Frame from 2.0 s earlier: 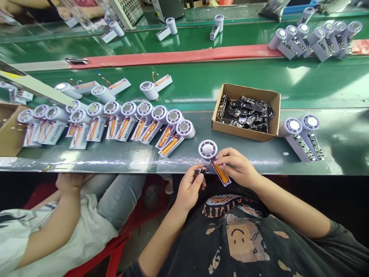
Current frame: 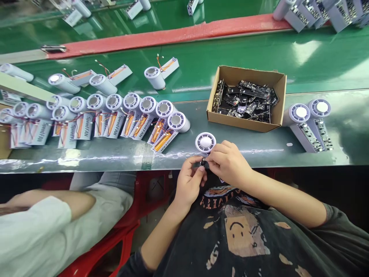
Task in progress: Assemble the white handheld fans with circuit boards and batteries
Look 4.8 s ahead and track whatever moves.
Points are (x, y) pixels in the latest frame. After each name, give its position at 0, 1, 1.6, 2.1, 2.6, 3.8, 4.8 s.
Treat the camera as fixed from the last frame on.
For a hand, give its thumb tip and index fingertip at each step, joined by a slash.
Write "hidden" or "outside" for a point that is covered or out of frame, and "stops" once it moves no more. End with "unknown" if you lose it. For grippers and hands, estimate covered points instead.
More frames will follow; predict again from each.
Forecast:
left hand: (205, 165)/(201, 160) (201, 166)/(199, 160) (200, 168)/(201, 160) (204, 167)/(204, 167) (203, 165)/(202, 169) (201, 167)/(201, 161) (205, 168)/(204, 161)
right hand: (209, 159)/(208, 164) (214, 160)/(210, 150) (212, 158)/(207, 159) (207, 164)/(205, 167) (207, 164)/(203, 167) (207, 159)/(209, 164) (209, 160)/(213, 168)

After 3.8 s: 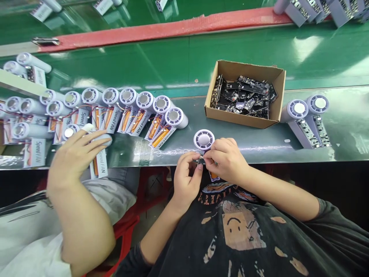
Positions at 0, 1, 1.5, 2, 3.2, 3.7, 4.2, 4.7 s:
white handheld fan: (206, 147) (206, 146) (209, 150) (208, 145) (204, 150) (205, 152) (206, 146) (204, 155)
black circuit board: (200, 161) (202, 162) (204, 165) (218, 161) (221, 166) (222, 166) (219, 164) (216, 160)
left hand: (199, 163)/(199, 157) (203, 164)/(202, 157) (205, 166)/(206, 159) (216, 187)/(209, 157) (201, 153)/(202, 160) (202, 160)/(203, 155) (204, 159)/(205, 156) (201, 169)/(205, 161)
right hand: (205, 154)/(207, 160) (206, 156)/(211, 164) (206, 159)/(209, 158) (216, 171)/(220, 173) (214, 161)/(214, 164) (213, 157)/(220, 162) (212, 159)/(218, 162) (211, 160)/(218, 164)

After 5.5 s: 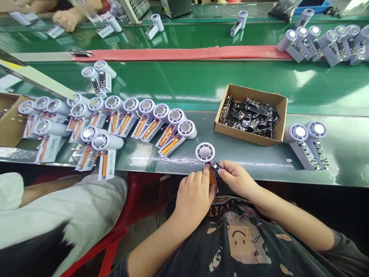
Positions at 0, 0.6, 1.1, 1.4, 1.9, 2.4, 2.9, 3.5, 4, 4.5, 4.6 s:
white handheld fan: (208, 162) (211, 171) (213, 165) (214, 165) (215, 165) (212, 167) (213, 166) (217, 169) (217, 171) (223, 166) (230, 161)
black circuit board: (217, 168) (218, 168) (226, 173) (225, 173) (225, 166) (224, 166) (222, 165) (227, 169) (227, 170) (232, 166) (240, 161)
left hand: (210, 183)/(207, 169) (204, 164)/(217, 152) (216, 168)/(222, 166) (215, 167)/(220, 168) (215, 166)/(216, 166) (212, 167)/(216, 158) (213, 167)/(216, 160) (217, 169)/(217, 167) (216, 170)/(216, 167) (222, 166)/(224, 162) (229, 166)/(231, 155)
right hand: (216, 170)/(219, 175) (217, 171)/(221, 176) (228, 176)/(231, 181) (228, 176)/(228, 180) (227, 169)/(223, 165) (224, 171)/(219, 164) (223, 170)/(218, 164) (238, 174)/(235, 167) (237, 176)/(235, 163) (239, 170)/(237, 163) (246, 162)/(244, 157)

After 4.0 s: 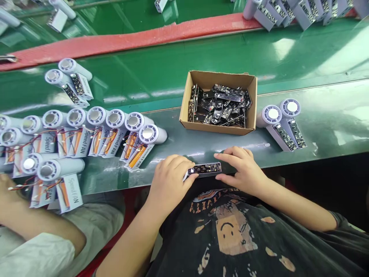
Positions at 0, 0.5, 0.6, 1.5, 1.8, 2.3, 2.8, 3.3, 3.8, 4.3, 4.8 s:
white handheld fan: (193, 172) (200, 166) (205, 159) (200, 135) stops
black circuit board: (205, 168) (210, 163) (217, 156) (214, 138) stops
white handheld fan: (146, 143) (146, 143) (146, 143) (165, 141) (163, 139) (159, 140) (155, 142) (156, 142) (192, 155) (190, 154) (191, 152)
white handheld fan: (133, 132) (133, 132) (133, 132) (136, 148) (129, 147) (124, 145) stops
black circuit board: hidden hidden hidden hidden hidden (254, 139) (206, 162) (218, 166) (234, 162) (165, 182) (182, 176)
left hand: (194, 171)/(193, 167) (200, 165)/(200, 160) (205, 164)/(205, 153) (153, 166)/(162, 153) (158, 161)/(172, 146) (153, 158)/(166, 151) (132, 162)/(146, 150) (169, 157)/(178, 154) (197, 184)/(206, 178) (177, 185)/(174, 179) (195, 176)/(190, 165)
right hand: (217, 172)/(213, 159) (218, 165)/(216, 158) (224, 156)/(222, 151) (227, 110)/(212, 109) (226, 105)/(216, 111) (245, 138)/(238, 140) (215, 156)/(217, 153) (226, 159)/(227, 156) (244, 163)/(244, 159) (206, 177)/(195, 179) (194, 164)/(193, 167)

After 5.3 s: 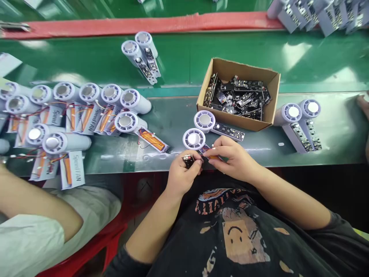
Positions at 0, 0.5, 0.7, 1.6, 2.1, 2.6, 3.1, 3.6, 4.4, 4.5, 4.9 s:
black circuit board: (189, 161) (188, 164) (187, 163) (187, 170) (183, 164) (191, 166) stops
left hand: (202, 160)/(199, 161) (199, 162)/(200, 162) (200, 161)/(200, 162) (198, 163)/(200, 163) (200, 159)/(197, 165) (191, 170)/(194, 162) (189, 172)/(197, 158) (191, 172)/(200, 158) (194, 169)/(195, 162) stops
right hand: (210, 158)/(202, 157) (207, 162)/(206, 164) (211, 154)/(211, 158) (202, 159)/(201, 162) (201, 158)/(198, 158) (202, 160)/(202, 164) (200, 159)/(205, 167) (201, 159)/(205, 166) (198, 160)/(198, 162) stops

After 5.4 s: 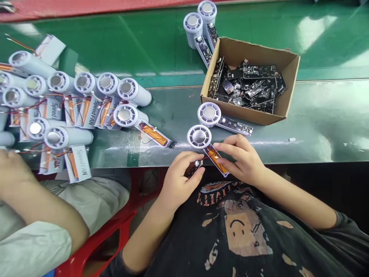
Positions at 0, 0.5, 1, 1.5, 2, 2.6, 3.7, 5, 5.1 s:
white handheld fan: (208, 148) (209, 150) (203, 143) (204, 142) (204, 141) (204, 143) (204, 141) (204, 145) (205, 146)
black circuit board: (194, 166) (194, 162) (198, 161) (200, 159) (200, 160) (200, 161) (201, 158) hidden hidden
left hand: (200, 166)/(204, 157) (201, 165)/(200, 156) (203, 162)/(200, 154) (204, 162)/(198, 155) (199, 162)/(202, 156) (199, 163)/(192, 155) (201, 163)/(199, 158) (200, 163)/(204, 158) (199, 161)/(203, 160)
right hand: (219, 158)/(213, 151) (211, 151)/(204, 142) (207, 156)/(205, 159) (205, 154)/(204, 157) (205, 154)/(202, 157) (205, 154)/(205, 158) (205, 153)/(206, 158) (206, 158)/(203, 161) (206, 158)/(203, 161)

